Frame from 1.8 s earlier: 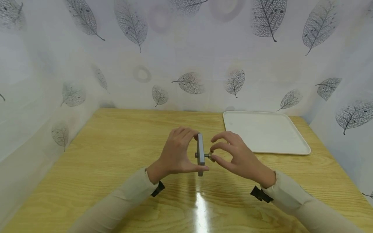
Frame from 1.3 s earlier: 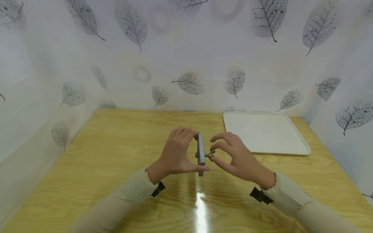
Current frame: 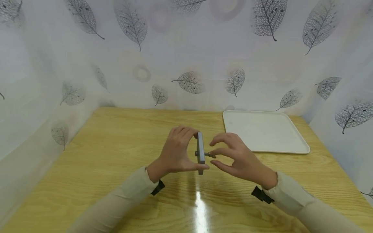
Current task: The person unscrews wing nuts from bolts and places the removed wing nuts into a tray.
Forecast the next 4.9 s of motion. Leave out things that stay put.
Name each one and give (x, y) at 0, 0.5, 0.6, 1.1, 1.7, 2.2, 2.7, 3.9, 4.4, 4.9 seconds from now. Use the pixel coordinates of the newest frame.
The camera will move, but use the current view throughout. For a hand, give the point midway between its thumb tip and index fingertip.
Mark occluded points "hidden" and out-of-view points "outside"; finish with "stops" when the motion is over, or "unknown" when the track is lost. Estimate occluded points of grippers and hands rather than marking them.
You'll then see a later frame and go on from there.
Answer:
right hand: (212, 161) (209, 154) (209, 154) (213, 162) (214, 159) (215, 161) (214, 160) (214, 160) (215, 162) (213, 156)

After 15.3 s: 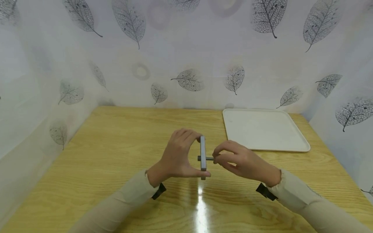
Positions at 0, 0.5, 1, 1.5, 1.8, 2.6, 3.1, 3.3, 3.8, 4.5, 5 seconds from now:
right hand: (217, 164) (215, 170) (215, 164) (217, 167) (216, 171) (216, 164) (217, 171) (217, 171) (216, 163) (216, 171) (215, 168)

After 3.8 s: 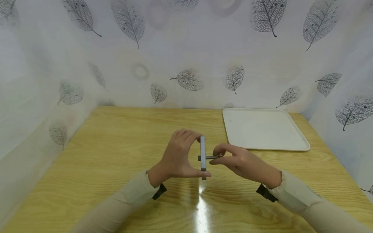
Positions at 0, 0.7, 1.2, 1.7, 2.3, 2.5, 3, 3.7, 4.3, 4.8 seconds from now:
right hand: (215, 162) (216, 171) (215, 167) (214, 163) (216, 171) (217, 171) (215, 164) (216, 170) (214, 164) (217, 167)

